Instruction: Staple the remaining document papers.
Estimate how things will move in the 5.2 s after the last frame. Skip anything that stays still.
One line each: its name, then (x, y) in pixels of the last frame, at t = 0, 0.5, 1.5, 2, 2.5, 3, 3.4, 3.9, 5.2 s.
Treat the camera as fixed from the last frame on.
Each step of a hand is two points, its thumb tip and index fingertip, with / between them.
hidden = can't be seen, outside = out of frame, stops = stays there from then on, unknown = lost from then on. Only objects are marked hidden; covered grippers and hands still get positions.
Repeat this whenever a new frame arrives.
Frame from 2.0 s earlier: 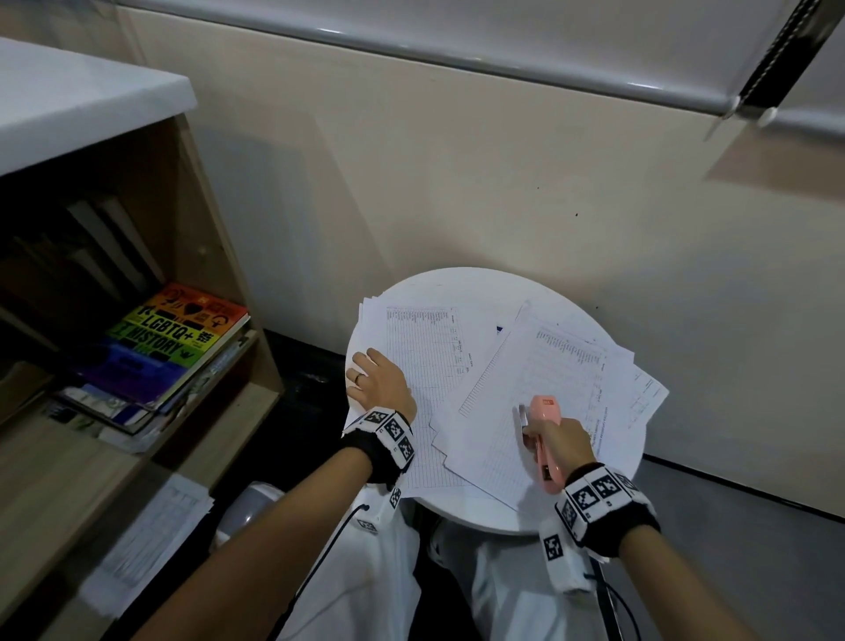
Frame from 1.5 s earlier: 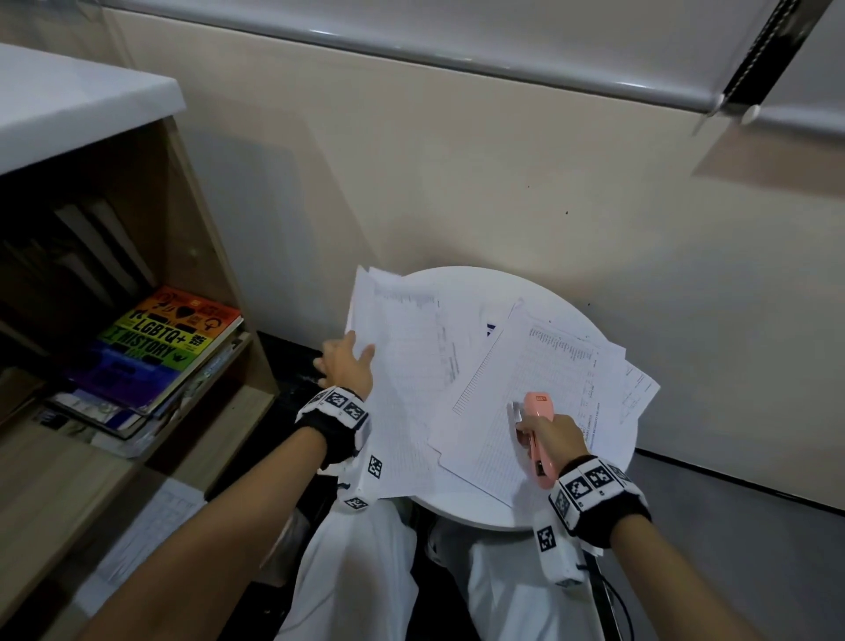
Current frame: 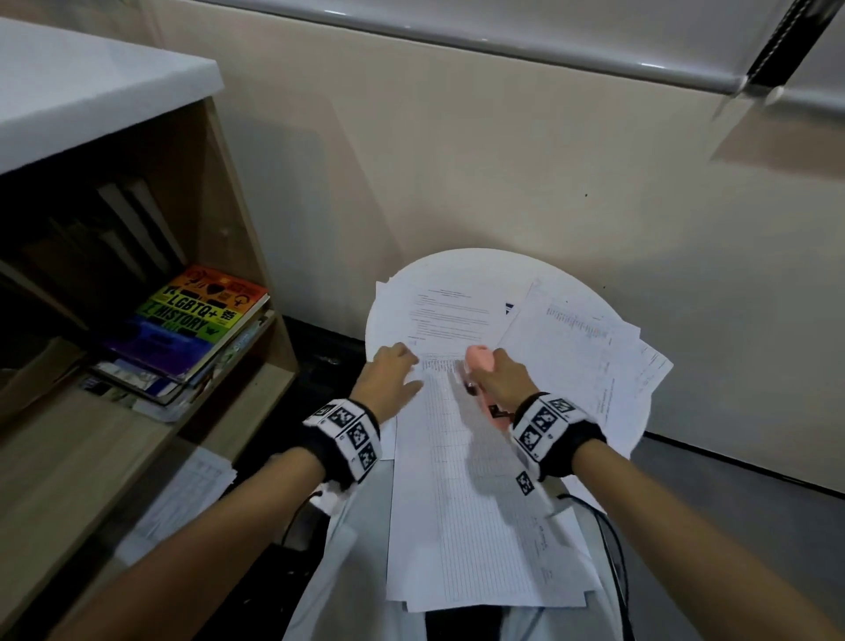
pink stapler: (485, 378) (443, 364) (437, 347) (443, 344) (465, 339) (510, 362) (500, 366) (489, 355) (490, 325)
left hand: (421, 378)/(415, 358) (427, 407)/(424, 358) (432, 405)/(426, 361) (428, 412)/(424, 359) (430, 411)/(432, 357) (489, 403)/(474, 352) (489, 404)/(480, 354) (489, 408)/(470, 358) (480, 401)/(470, 354)
right hand: (471, 369)/(486, 361) (440, 390)/(458, 352) (440, 356)/(451, 328) (438, 357)/(459, 331) (462, 348)/(476, 335) (507, 370)/(520, 356) (500, 374)/(510, 357) (485, 372)/(503, 343) (488, 336)/(502, 316)

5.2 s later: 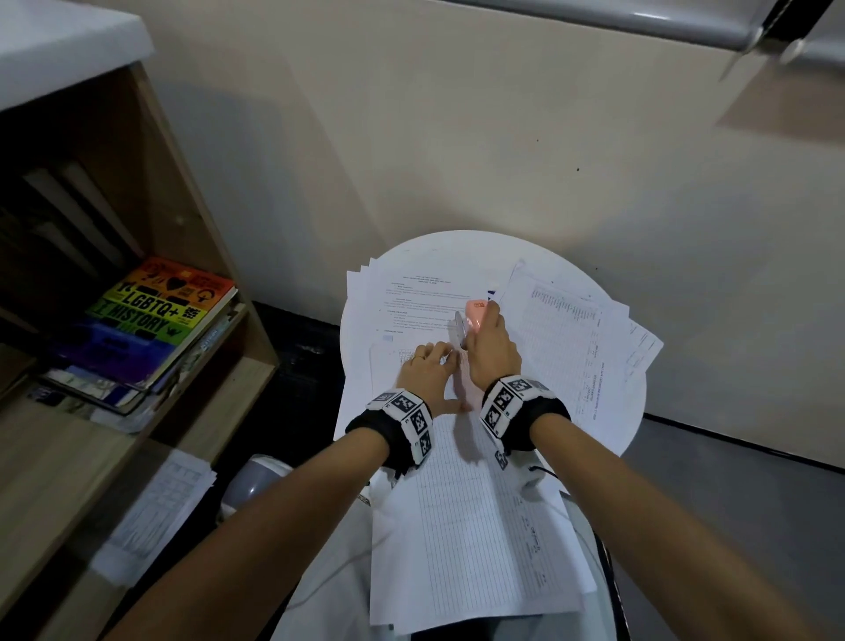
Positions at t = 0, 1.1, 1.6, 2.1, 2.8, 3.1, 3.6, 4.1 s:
pink stapler: (474, 319) (449, 365) (473, 391) (479, 391) (521, 382) (530, 418) (541, 418) (548, 422)
set of sheets printed with grid tables: (465, 482) (465, 482) (465, 482) (465, 482) (465, 482) (465, 482) (451, 469) (467, 479)
gray swing lid of a small bin: (253, 484) hidden (250, 480) (247, 486) (236, 533) (221, 590) stops
left hand: (465, 401)/(454, 350) (348, 344)/(353, 348) (278, 477)/(276, 479) (268, 508)/(266, 507) (290, 432)/(278, 431) (355, 413)/(360, 402) (396, 421)/(382, 393) (416, 396)/(397, 378)
right hand: (473, 331)/(488, 308) (444, 374)/(457, 342) (465, 373)/(467, 365) (470, 371)/(471, 366) (495, 404)/(511, 399) (512, 439)/(527, 441) (513, 433)/(536, 422) (527, 439)/(540, 434)

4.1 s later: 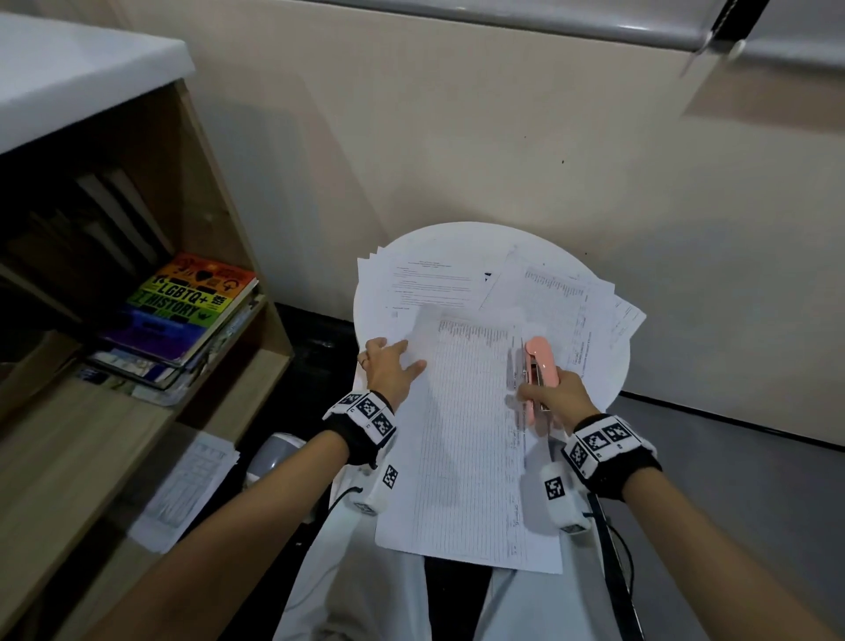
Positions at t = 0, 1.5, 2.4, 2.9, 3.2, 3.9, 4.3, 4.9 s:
pink stapler: (539, 377) (583, 246) (590, 223) (583, 213) (677, 137) (497, 61) (476, 80) (552, 98)
set of sheets printed with grid tables: (469, 430) (483, 284) (491, 253) (490, 248) (491, 243) (524, 312) (519, 324) (475, 344)
left hand: (422, 359)/(405, 346) (418, 216)/(417, 194) (445, 172)/(449, 138) (429, 170)/(432, 174) (421, 155)/(425, 166) (440, 192)/(433, 214) (440, 202)/(437, 220) (471, 262)/(461, 225)
right hand: (521, 393)/(532, 388) (536, 290)/(552, 256) (536, 263)/(567, 196) (536, 254)/(561, 209) (592, 142)/(646, 124) (484, 31)/(473, 78) (459, 49)/(455, 102) (545, 61)/(536, 70)

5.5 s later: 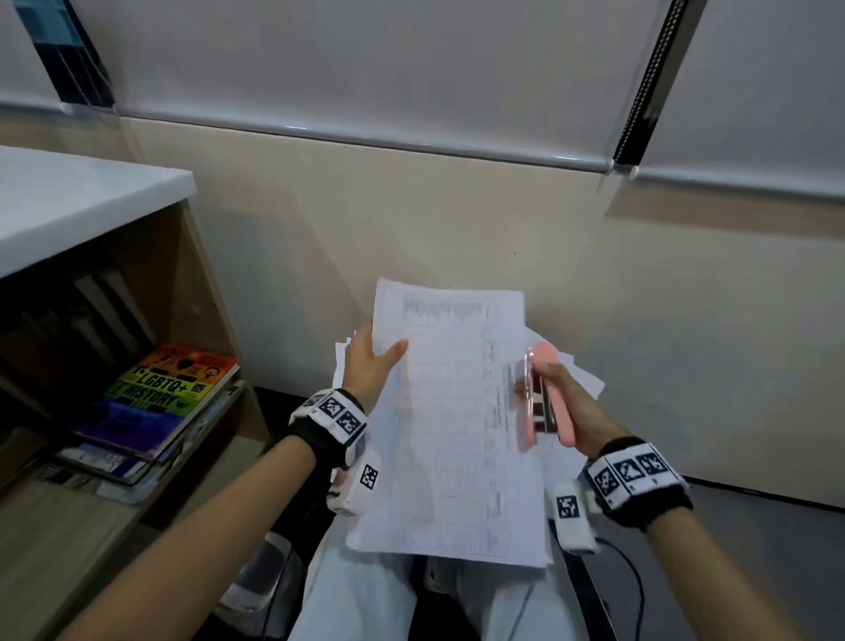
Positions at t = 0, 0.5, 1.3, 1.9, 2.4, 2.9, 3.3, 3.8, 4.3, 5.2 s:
pink stapler: (545, 394) (570, 397) (501, 438) (509, 436) (512, 395) (390, 409) (384, 402) (381, 392) (378, 386) (444, 402)
set of sheets printed with grid tables: (452, 416) (513, 409) stops
set of text sheets with a blue table: (396, 463) (396, 463) (375, 363) (375, 387) (435, 496) stops
left hand: (409, 341)/(398, 324) (382, 401)/(343, 398) (336, 387)/(327, 386) (327, 382)/(319, 366) (374, 490)/(377, 468) (385, 450)/(357, 408) (384, 456)/(362, 412) (379, 455)/(364, 410) (373, 455)/(364, 410) (437, 446)/(413, 397)
right hand: (530, 360)/(514, 387) (567, 380)/(566, 389) (496, 418)/(508, 429) (502, 410)/(504, 434) (500, 380)/(499, 388) (388, 406)/(403, 404) (378, 403)/(397, 398) (370, 392)/(394, 389) (374, 387)/(391, 385) (441, 401)/(456, 401)

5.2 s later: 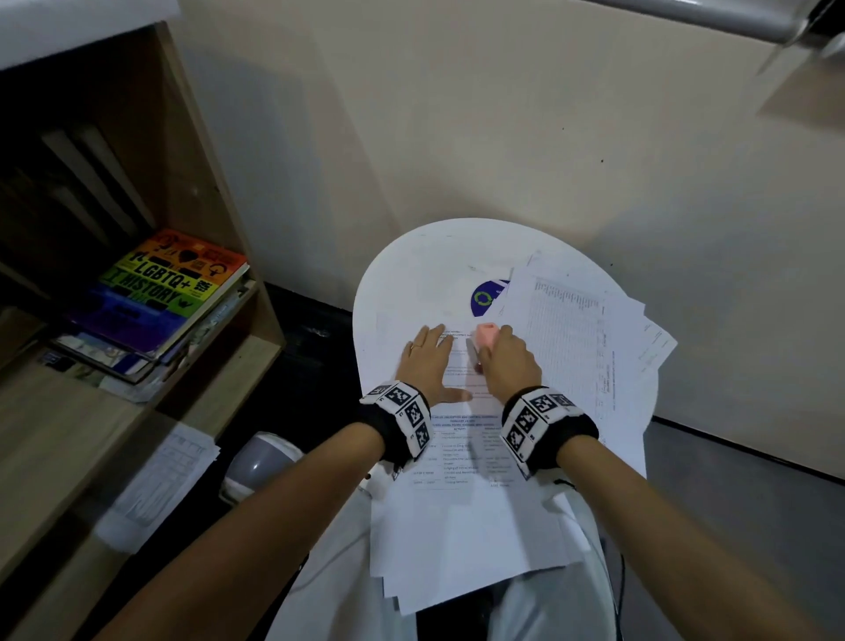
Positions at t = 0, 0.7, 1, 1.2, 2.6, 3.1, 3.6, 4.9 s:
pink stapler: (485, 342) (469, 324) (463, 311) (468, 307) (456, 351) (479, 369) (481, 369) (523, 382)
set of text sheets with a blue table: (459, 460) (459, 460) (459, 460) (459, 460) (459, 460) (459, 460) (459, 460) (450, 442)
gray swing lid of a small bin: (257, 463) (257, 463) (257, 463) (257, 463) hidden (262, 464) (251, 461) (241, 485)
left hand: (472, 393)/(448, 331) (469, 395)/(449, 331) (469, 395)/(448, 332) (464, 396)/(454, 330) (334, 328)/(342, 331) (268, 464)/(264, 465) (272, 469)/(265, 464) (371, 384)/(368, 378)
right hand: (482, 342)/(499, 342) (472, 331)/(489, 319) (473, 329)/(482, 303) (466, 315)/(487, 302) (454, 347)/(465, 346) (475, 348)/(478, 365) (480, 347)/(478, 363) (509, 408)/(523, 391)

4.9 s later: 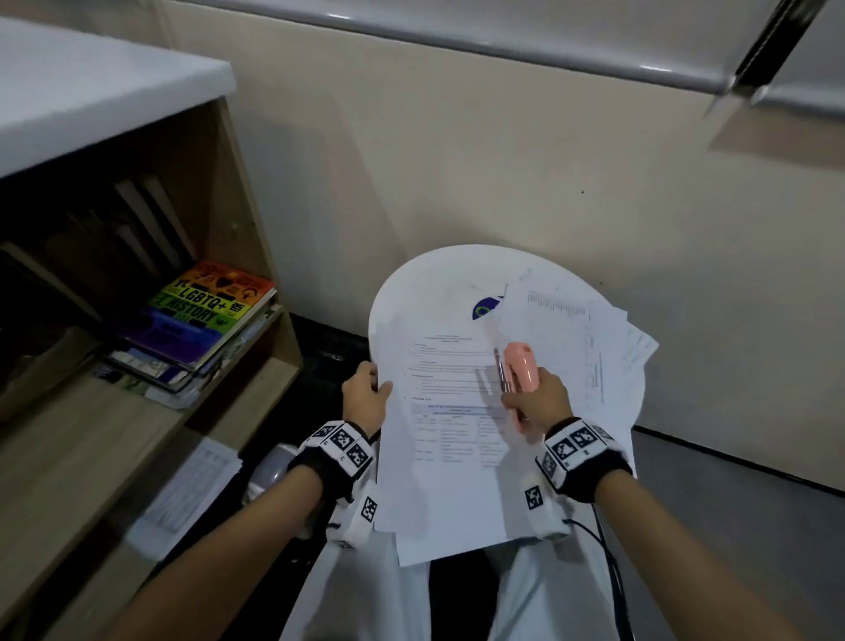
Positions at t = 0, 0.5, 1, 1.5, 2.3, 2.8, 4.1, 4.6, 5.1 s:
pink stapler: (519, 378) (529, 386) (550, 393) (522, 400) (585, 292) (591, 272) (515, 88) (548, 106) (619, 362)
set of text sheets with a blue table: (456, 434) (459, 432) (471, 434) (463, 437) (492, 308) (501, 284) (505, 342) (465, 322) (506, 330)
left hand: (385, 383)/(383, 378) (370, 371)/(375, 368) (374, 369)/(361, 360) (415, 367)/(413, 367) (442, 235)/(413, 205) (450, 213)/(447, 218) (443, 229)/(445, 244) (464, 261)/(459, 238) (458, 244)/(449, 228)
right hand: (507, 401)/(519, 386) (520, 411)/(527, 391) (533, 418)/(544, 402) (508, 421)/(520, 403) (532, 324)/(567, 269) (538, 303)/(568, 257) (494, 38)/(474, 79) (527, 62)/(512, 90) (607, 311)/(573, 345)

